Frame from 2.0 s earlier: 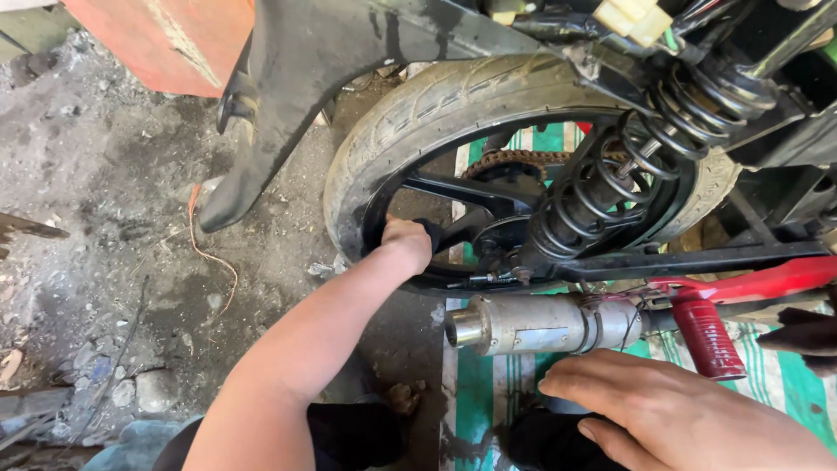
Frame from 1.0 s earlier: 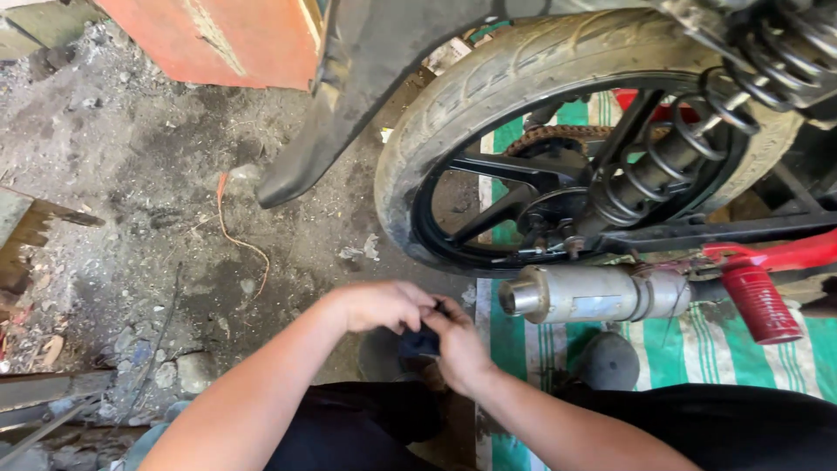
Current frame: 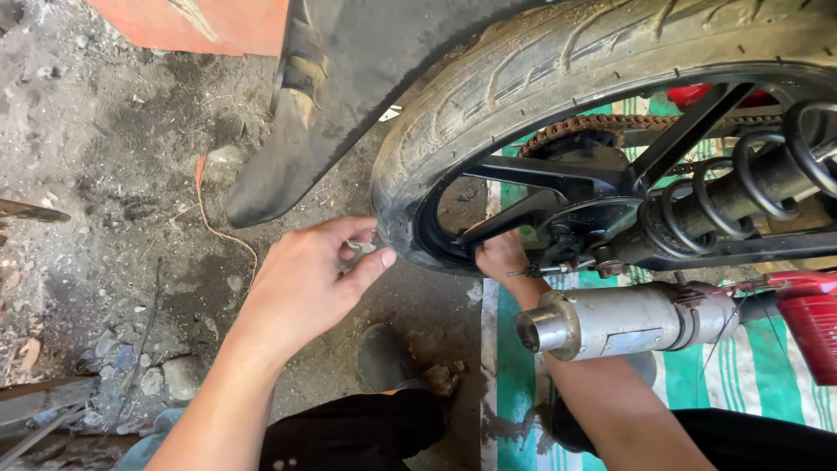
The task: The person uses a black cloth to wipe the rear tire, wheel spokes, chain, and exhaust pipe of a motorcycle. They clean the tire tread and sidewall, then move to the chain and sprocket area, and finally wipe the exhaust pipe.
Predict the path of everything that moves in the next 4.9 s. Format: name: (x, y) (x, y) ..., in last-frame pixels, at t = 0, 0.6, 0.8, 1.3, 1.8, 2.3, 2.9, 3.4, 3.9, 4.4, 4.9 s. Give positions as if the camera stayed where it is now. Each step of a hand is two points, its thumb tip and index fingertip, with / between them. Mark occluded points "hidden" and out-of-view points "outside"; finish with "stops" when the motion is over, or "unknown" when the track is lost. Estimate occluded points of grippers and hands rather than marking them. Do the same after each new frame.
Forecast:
black cloth: (522, 264) (542, 252) (549, 248) (489, 254) (489, 258) (489, 261) (471, 251) (454, 241) (538, 244) (473, 257) (446, 234)
left hand: (384, 256)/(372, 228) (406, 238)/(398, 204) (423, 236)/(412, 208) (470, 260)/(489, 188) (458, 271)/(463, 209) (449, 277)/(460, 225) (430, 283)/(452, 246) (435, 285)/(458, 252) (439, 275)/(475, 232) (435, 258)/(457, 203) (429, 257)/(450, 208)
right hand: (480, 244)/(467, 232) (487, 249)/(468, 230) (534, 250)/(530, 253) (488, 252)/(473, 225) (495, 268)/(488, 237) (494, 280)/(496, 250) (432, 244)/(435, 222) (460, 249)/(457, 228) (546, 257)/(558, 257) (478, 270)/(484, 246) (451, 242)/(441, 214)

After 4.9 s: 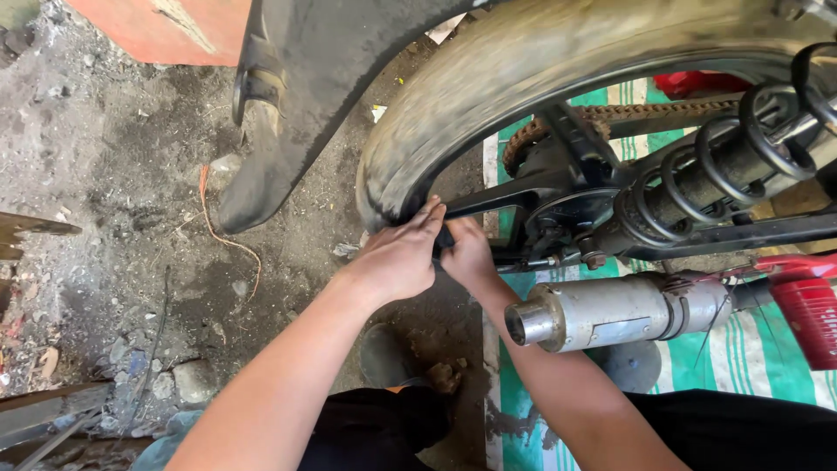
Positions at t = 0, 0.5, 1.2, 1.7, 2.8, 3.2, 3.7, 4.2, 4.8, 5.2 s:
black cloth: (443, 237) hidden hidden (463, 246) (482, 233) (473, 239) (472, 237) (469, 234) (454, 239) (494, 230)
left hand: (421, 261)/(442, 212) (432, 263)/(445, 212) (430, 269)/(436, 226) (442, 277)/(445, 217) (430, 235)/(465, 200) (441, 304)/(465, 256) (457, 379)/(458, 346) (458, 382)/(461, 339) (465, 384)/(463, 341) (455, 376)/(455, 318)
right hand: (448, 244)/(437, 217) (496, 249)/(491, 233) (488, 247)/(476, 226) (466, 249)/(455, 224) (481, 258)/(481, 236) (484, 243)/(482, 234) (498, 249)/(495, 238) (471, 254)/(470, 225) (456, 255)/(448, 220) (489, 260)/(486, 241)

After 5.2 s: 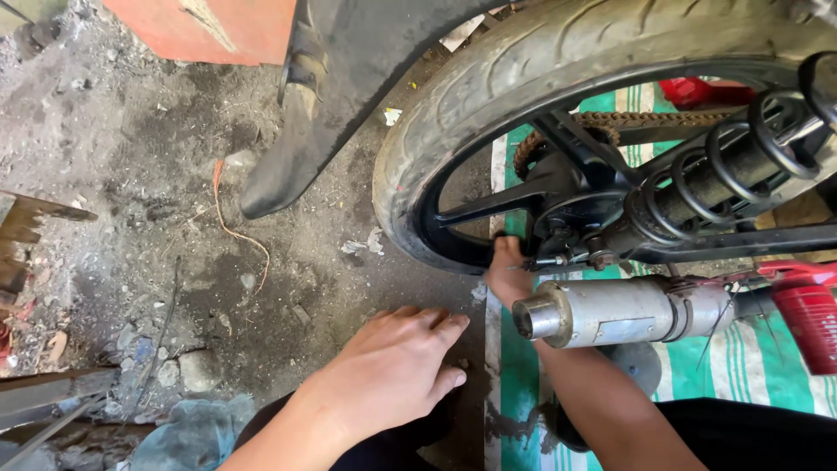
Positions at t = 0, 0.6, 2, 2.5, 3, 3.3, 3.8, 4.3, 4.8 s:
black cloth: (501, 237) (510, 239) (530, 236) (465, 238) (506, 235) (480, 248) (476, 253) (475, 264) (509, 235)
left hand: (463, 375)/(464, 319) (465, 378)/(463, 322) (468, 379)/(467, 324) (466, 387)/(468, 327) (461, 392)/(461, 328) (463, 384)/(461, 322) (465, 381)/(462, 327) (447, 373)/(447, 315) (438, 379)/(440, 318)
right hand: (495, 266)/(493, 248) (502, 263)/(505, 235) (520, 264)/(523, 236) (471, 259)/(473, 227) (499, 266)/(500, 239) (489, 265)/(480, 234) (480, 261)/(472, 239) (480, 278)/(489, 251) (497, 262)/(501, 251)

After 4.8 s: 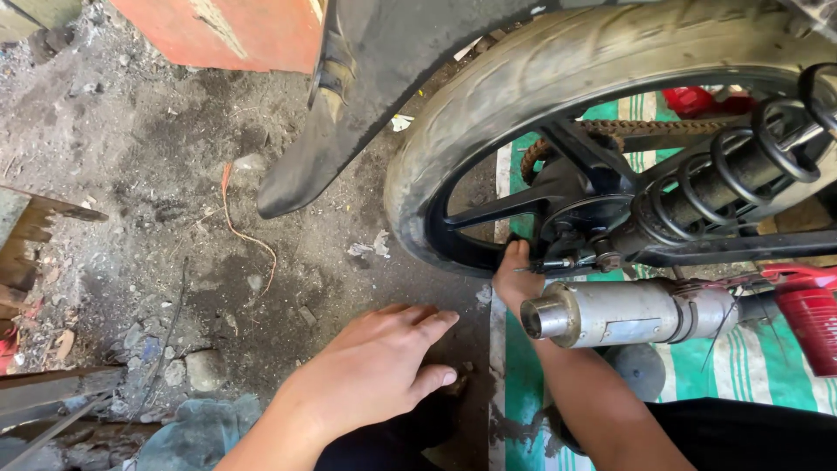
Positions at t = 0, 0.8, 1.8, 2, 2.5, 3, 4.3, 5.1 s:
black cloth: (515, 241) (468, 257) (454, 236) (475, 246) (479, 251) (505, 237) (482, 238) (496, 257)
motorcycle rear wheel with black spokes: (604, 165) (601, 152) stops
left hand: (454, 375)/(454, 317) (448, 357)/(445, 309) (438, 350)/(439, 294) (439, 353)/(440, 296) (452, 347)/(452, 290) (450, 342)/(450, 286) (448, 349)/(448, 291) (451, 349)/(453, 291)
right hand: (503, 267)/(507, 255) (468, 271)/(477, 242) (463, 252)/(461, 232) (487, 256)/(488, 236) (479, 270)/(482, 238) (497, 248)/(497, 237) (482, 256)/(481, 230) (494, 267)/(508, 241)

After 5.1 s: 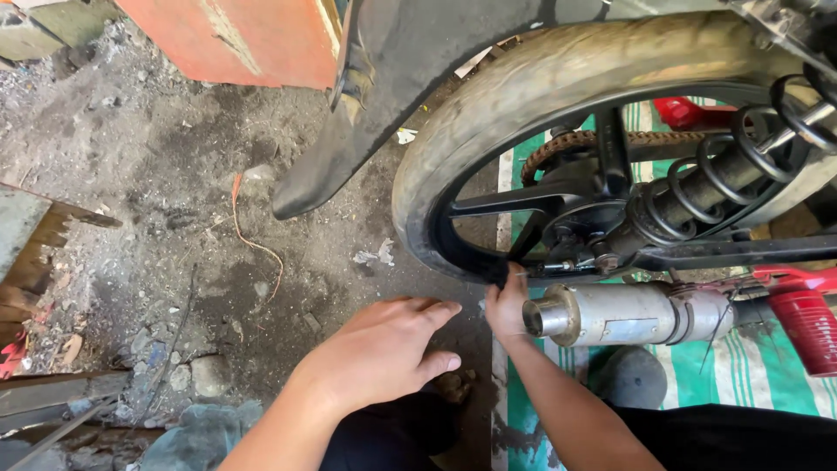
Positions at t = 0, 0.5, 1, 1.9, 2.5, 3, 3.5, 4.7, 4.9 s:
black cloth: (498, 272) (488, 257) (528, 250) (452, 226) (459, 241) (463, 246) (457, 210) (467, 248) (451, 231)
motorcycle rear wheel with black spokes: (602, 167) (604, 171) (604, 168) (608, 167) (609, 170) (616, 173) stops
right hand: (497, 281)/(510, 256) (495, 267)/(496, 250) (520, 259)/(533, 257) (453, 240)/(452, 214) (458, 251)/(462, 234) (461, 258)/(468, 237) (453, 230)/(465, 196) (466, 271)/(476, 234) (455, 247)/(458, 216)

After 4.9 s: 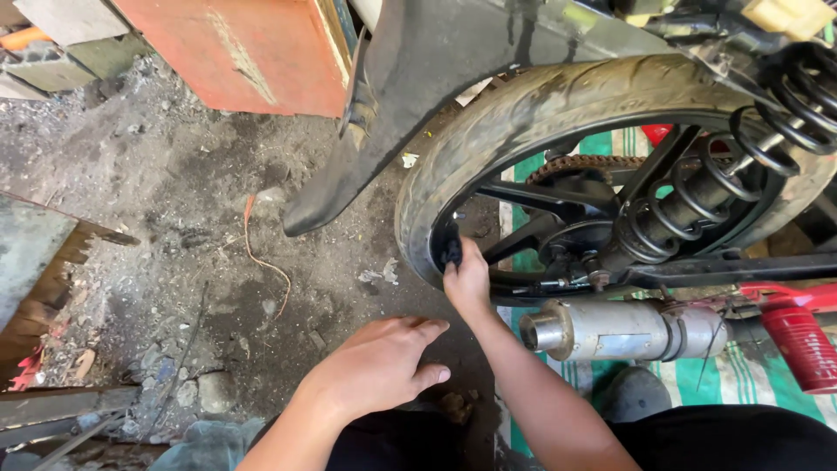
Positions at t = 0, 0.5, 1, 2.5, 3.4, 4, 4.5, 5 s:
black cloth: (451, 249) (449, 258) hidden outside outside (808, 253) (827, 254) (717, 265)
left hand: (446, 372)/(445, 323) (444, 372)/(444, 323) (482, 321)/(497, 282) (675, 411)/(675, 356) outside (505, 430)/(523, 413) (497, 432)/(503, 408) (488, 433)/(504, 409)
right hand: (455, 265)/(457, 234) (453, 271)/(451, 247) (450, 298)/(456, 281) outside outside (829, 272)/(795, 253) outside/(833, 251) (752, 273)/(717, 263)

